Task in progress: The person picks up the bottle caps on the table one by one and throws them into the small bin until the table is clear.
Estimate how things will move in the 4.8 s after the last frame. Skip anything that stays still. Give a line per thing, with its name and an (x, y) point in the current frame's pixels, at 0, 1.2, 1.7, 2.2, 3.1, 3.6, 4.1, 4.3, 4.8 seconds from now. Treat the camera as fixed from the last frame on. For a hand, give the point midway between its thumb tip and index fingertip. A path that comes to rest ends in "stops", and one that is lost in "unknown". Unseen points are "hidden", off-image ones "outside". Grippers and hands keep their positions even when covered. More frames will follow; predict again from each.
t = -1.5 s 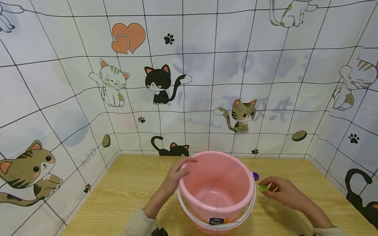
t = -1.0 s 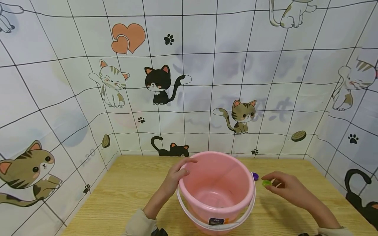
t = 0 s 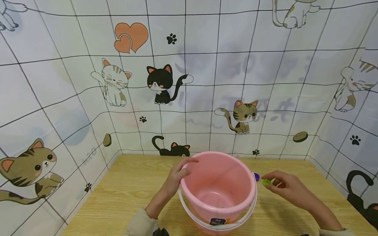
lime green bottle cap: (266, 182) (260, 189) hidden hidden hidden hidden hidden (260, 186) (261, 184)
right hand: (266, 182) (259, 189) (255, 194) (255, 194) (254, 197) unknown

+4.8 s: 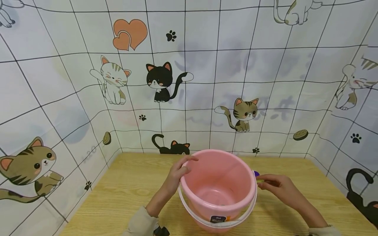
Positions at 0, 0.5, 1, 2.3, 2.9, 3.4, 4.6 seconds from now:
lime green bottle cap: (260, 182) (266, 175) (269, 172) (231, 151) (219, 154) (218, 152) (219, 155)
right hand: (260, 181) (265, 175) (268, 171) (231, 154) (219, 157) (219, 155) (219, 159)

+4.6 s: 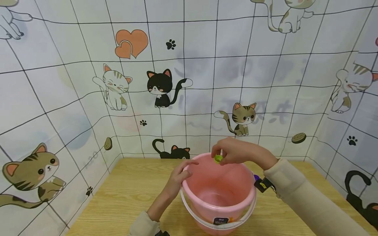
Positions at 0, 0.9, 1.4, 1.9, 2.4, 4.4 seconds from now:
lime green bottle cap: (219, 158) (217, 204) stops
purple bottle cap: hidden hidden (249, 201) (249, 198) hidden (253, 193)
right hand: (219, 162) (241, 161) (247, 191) (246, 202) unknown

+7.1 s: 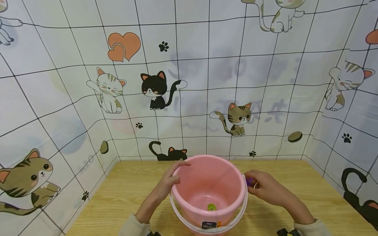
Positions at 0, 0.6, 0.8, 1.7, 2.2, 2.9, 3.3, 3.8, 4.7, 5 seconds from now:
purple bottle cap: (250, 182) (249, 178) (249, 178) (251, 174) (254, 167) (250, 152) (239, 144) (229, 136) (208, 144) (206, 149)
right hand: (243, 184) (245, 180) (246, 179) (249, 175) (253, 167) (249, 153) (237, 146) (228, 137) (207, 147) (204, 151)

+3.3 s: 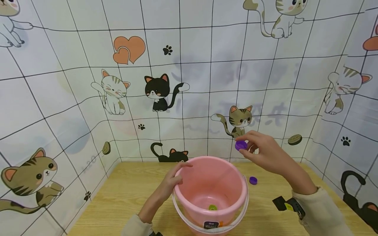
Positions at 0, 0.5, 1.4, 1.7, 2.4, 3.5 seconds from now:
purple bottle cap: (241, 146) (231, 137) (210, 145) (208, 150) (209, 159) (204, 207)
right hand: (239, 147) (230, 139) (209, 148) (207, 152) (209, 161) (227, 156)

